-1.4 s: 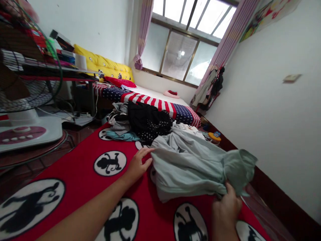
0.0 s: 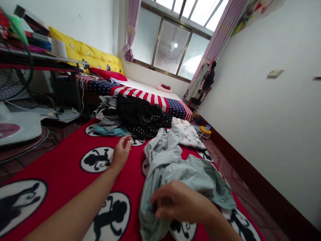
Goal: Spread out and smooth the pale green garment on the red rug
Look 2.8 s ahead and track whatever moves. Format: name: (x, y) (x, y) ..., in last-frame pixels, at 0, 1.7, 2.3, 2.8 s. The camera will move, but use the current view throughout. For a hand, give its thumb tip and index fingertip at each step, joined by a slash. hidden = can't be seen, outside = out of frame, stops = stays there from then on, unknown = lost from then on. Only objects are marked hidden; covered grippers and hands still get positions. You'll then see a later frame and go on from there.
pale green garment: (178, 174) (127, 188) (131, 190) (130, 198)
left hand: (131, 140)/(131, 136) (79, 165)/(82, 156) (94, 176)/(114, 160) (90, 174)/(96, 173)
right hand: (158, 214)/(152, 203) (171, 179)/(169, 176) (167, 160)/(171, 160) (159, 173)/(161, 171)

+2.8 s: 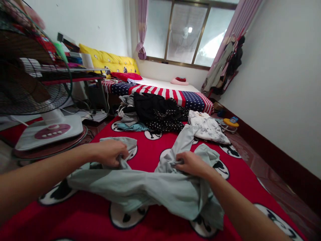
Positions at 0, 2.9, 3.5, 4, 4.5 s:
pale green garment: (150, 184) (153, 174) (161, 168) (162, 168) (158, 166)
left hand: (117, 161)/(121, 161) (119, 128)/(116, 131) (140, 125)/(133, 115) (148, 133)/(148, 133) (151, 136)/(149, 126)

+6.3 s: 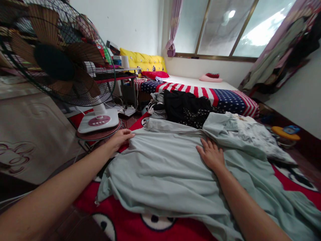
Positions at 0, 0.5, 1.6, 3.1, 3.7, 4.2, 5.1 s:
pale green garment: (187, 173) (185, 173) (180, 166) (183, 166) (183, 169) (182, 167) (182, 166)

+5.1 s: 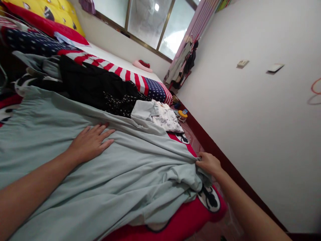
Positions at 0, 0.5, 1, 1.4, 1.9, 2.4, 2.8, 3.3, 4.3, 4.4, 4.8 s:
pale green garment: (105, 166) (107, 164) (109, 161) (108, 161) (111, 162) (116, 163) (118, 166) (121, 165) (112, 165) stops
left hand: (112, 140)/(114, 129) (113, 140)/(114, 130) (115, 136)/(116, 125) (113, 135)/(107, 122) (111, 135)/(107, 124) (110, 135)/(108, 125) (118, 125)/(119, 115) (132, 117)/(134, 116) (68, 120)/(55, 100) (69, 125)/(56, 107) (55, 102)/(53, 99)
right hand: (200, 160)/(198, 157) (165, 137)/(166, 136) (169, 114)/(168, 113) (157, 123)/(158, 118) (152, 149)/(157, 138) (147, 144)/(152, 134) (164, 138)/(162, 134) (163, 138)/(160, 137) (157, 138)/(160, 133) stops

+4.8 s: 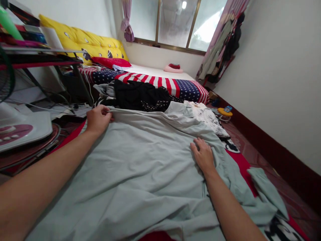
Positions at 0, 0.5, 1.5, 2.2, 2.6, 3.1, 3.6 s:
pale green garment: (149, 167) (153, 166) (150, 164) (149, 164) (151, 167) (146, 170) (147, 174)
left hand: (112, 115)/(112, 112) (155, 150)/(154, 139) (152, 151)/(153, 137) (153, 155)/(157, 145) (124, 157)/(128, 142) (52, 195)/(65, 179) outside/(57, 219)
right hand: (191, 144)/(193, 140) (193, 143)/(194, 138) (184, 148)/(188, 138) (181, 150)/(181, 141) (184, 150)/(186, 140) (198, 192)/(194, 184) (207, 230)/(198, 230)

